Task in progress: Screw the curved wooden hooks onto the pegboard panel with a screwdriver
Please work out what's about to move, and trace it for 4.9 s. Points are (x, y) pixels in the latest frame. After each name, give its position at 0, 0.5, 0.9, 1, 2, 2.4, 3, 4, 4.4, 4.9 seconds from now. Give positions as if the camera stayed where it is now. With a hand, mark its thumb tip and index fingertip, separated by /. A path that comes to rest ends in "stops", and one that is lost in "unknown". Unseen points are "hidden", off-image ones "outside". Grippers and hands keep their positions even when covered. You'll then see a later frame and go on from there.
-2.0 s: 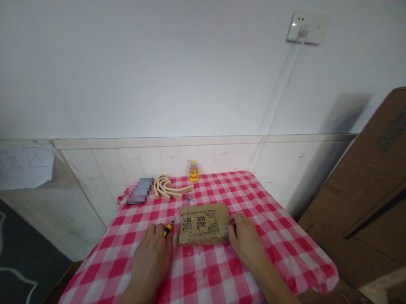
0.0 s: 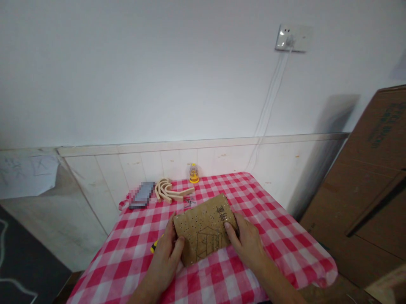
brown cardboard pegboard panel: (204, 229) (208, 226) (208, 227) (208, 227) (209, 229) (203, 232) (203, 226) (208, 238) (200, 223) (204, 244)
left hand: (181, 233)/(181, 213) (187, 233)/(186, 217) (185, 230)/(186, 216) (185, 230)/(185, 216) (180, 228)/(185, 225) (171, 222)/(176, 219) (177, 230)/(170, 209) (175, 226)/(177, 218) (177, 231)/(185, 213) (183, 234)/(192, 227)
right hand: (227, 222)/(227, 218) (238, 215)/(234, 210) (242, 217)/(234, 210) (242, 218)/(233, 210) (238, 217)/(233, 206) (228, 221)/(228, 208) (228, 221)/(228, 208) (198, 216)/(200, 236) (215, 207)/(206, 214) (221, 211)/(222, 204)

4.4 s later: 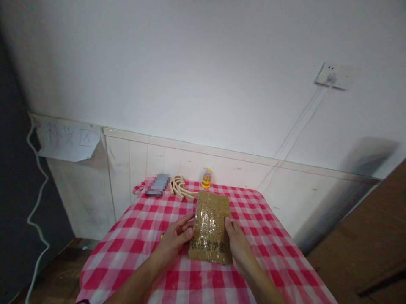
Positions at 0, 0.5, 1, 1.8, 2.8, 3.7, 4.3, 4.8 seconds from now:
brown cardboard pegboard panel: (211, 227) (213, 248) (213, 248) (213, 250) (212, 248) (213, 245) stops
left hand: (193, 228)/(198, 214) (195, 233)/(203, 229) (190, 223)/(198, 227) (196, 229)/(201, 226) (198, 230)/(201, 225) (192, 224)/(195, 219) (191, 223)/(190, 218) (183, 220)/(181, 215)
right hand: (227, 217)/(215, 221) (234, 222)/(233, 216) (237, 241)/(232, 234) (235, 237)/(230, 238) (233, 222)/(230, 231) (233, 245)/(238, 228) (235, 245)/(240, 229) (234, 245)/(237, 231)

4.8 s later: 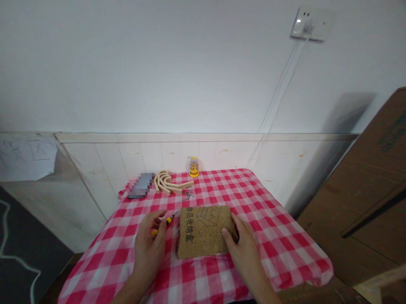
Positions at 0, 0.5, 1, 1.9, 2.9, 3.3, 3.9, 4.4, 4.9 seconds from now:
curved wooden hook: (173, 185) (173, 185) (173, 185) (177, 177) (172, 187) (172, 186) (171, 183) (202, 184) (211, 199)
left hand: (167, 216)/(166, 211) (166, 224)/(168, 214) (155, 208)/(153, 203) (168, 184)/(171, 185) (158, 182)/(158, 190) (158, 182)/(160, 189) (158, 184)/(161, 186) (191, 205)/(190, 196) (190, 235)/(187, 222)
right hand: (226, 227)/(228, 213) (229, 226)/(225, 218) (201, 192)/(196, 191) (197, 178)/(193, 179) (186, 199)/(184, 201) (186, 195)/(181, 195) (188, 189)/(188, 186) (207, 175)/(212, 184) (213, 186)/(215, 195)

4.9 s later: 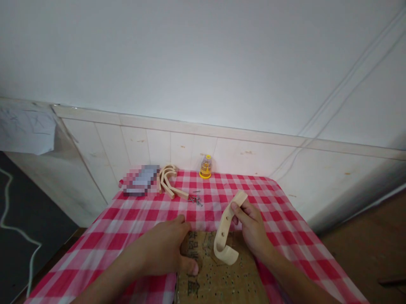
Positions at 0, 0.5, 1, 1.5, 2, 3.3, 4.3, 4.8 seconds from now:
brown cardboard pegboard panel: (219, 270) (220, 244) (223, 240) (225, 236) (223, 229) (222, 224) stops
curved wooden hook: (226, 221) (243, 208) (227, 221) (217, 227) (207, 221) (198, 214) (199, 214) (206, 223)
left hand: (193, 268)/(190, 243) (207, 215)/(206, 217) (199, 203)/(205, 204) (216, 239)/(215, 210) (212, 229)/(209, 207) (201, 220)/(201, 197) (204, 217)/(205, 198) (211, 228)/(205, 202)
right hand: (231, 202)/(231, 213) (257, 189)/(251, 202) (238, 203)/(236, 214) (226, 211)/(228, 215) (232, 211)/(233, 194) (236, 200)/(237, 201) (239, 200)/(238, 200) (239, 200)/(237, 201)

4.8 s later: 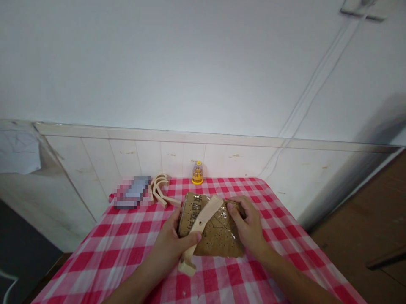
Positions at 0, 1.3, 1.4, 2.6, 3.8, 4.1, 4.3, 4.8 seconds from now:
brown cardboard pegboard panel: (213, 225) (212, 226) (212, 227) (218, 238) (218, 237) (217, 237) (212, 225) (211, 221)
curved wooden hook: (199, 227) (190, 220) (192, 221) (211, 231) (201, 228) (200, 226) (193, 221) (193, 221)
left hand: (202, 232)/(197, 207) (195, 217)/(194, 204) (198, 219)/(196, 206) (190, 214)/(199, 213) (207, 230)/(202, 215) (205, 229)/(202, 213) (199, 221)/(198, 207) (198, 221)/(196, 206)
right hand: (229, 202)/(227, 203) (229, 204)/(227, 201) (228, 204)/(227, 205) (219, 210)/(220, 216) (208, 210)/(213, 217) (207, 209)/(208, 209) (211, 223)/(209, 207) (196, 242)/(194, 216)

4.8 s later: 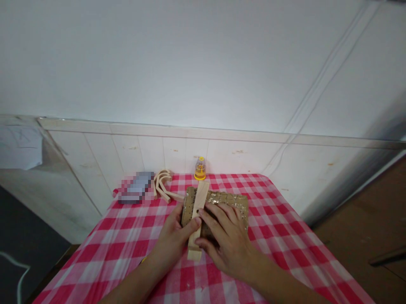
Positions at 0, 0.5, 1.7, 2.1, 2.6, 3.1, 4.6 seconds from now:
brown cardboard pegboard panel: (214, 216) (213, 222) (229, 256) (226, 252) (225, 251) (227, 250) (219, 245)
curved wooden hook: (197, 216) (197, 215) (227, 257) (224, 251) (221, 249) (215, 246) (204, 230)
left hand: (202, 216)/(200, 201) (203, 214)/(202, 204) (216, 279)/(225, 254) (216, 271)/(223, 251) (215, 269)/(223, 248) (214, 261)/(222, 241) (211, 232)/(209, 217)
right hand: (200, 236)/(198, 211) (213, 219)/(208, 206) (197, 197)/(194, 197) (197, 205)/(191, 201) (199, 205)/(189, 203) (203, 206)/(197, 207) (218, 237)/(214, 244)

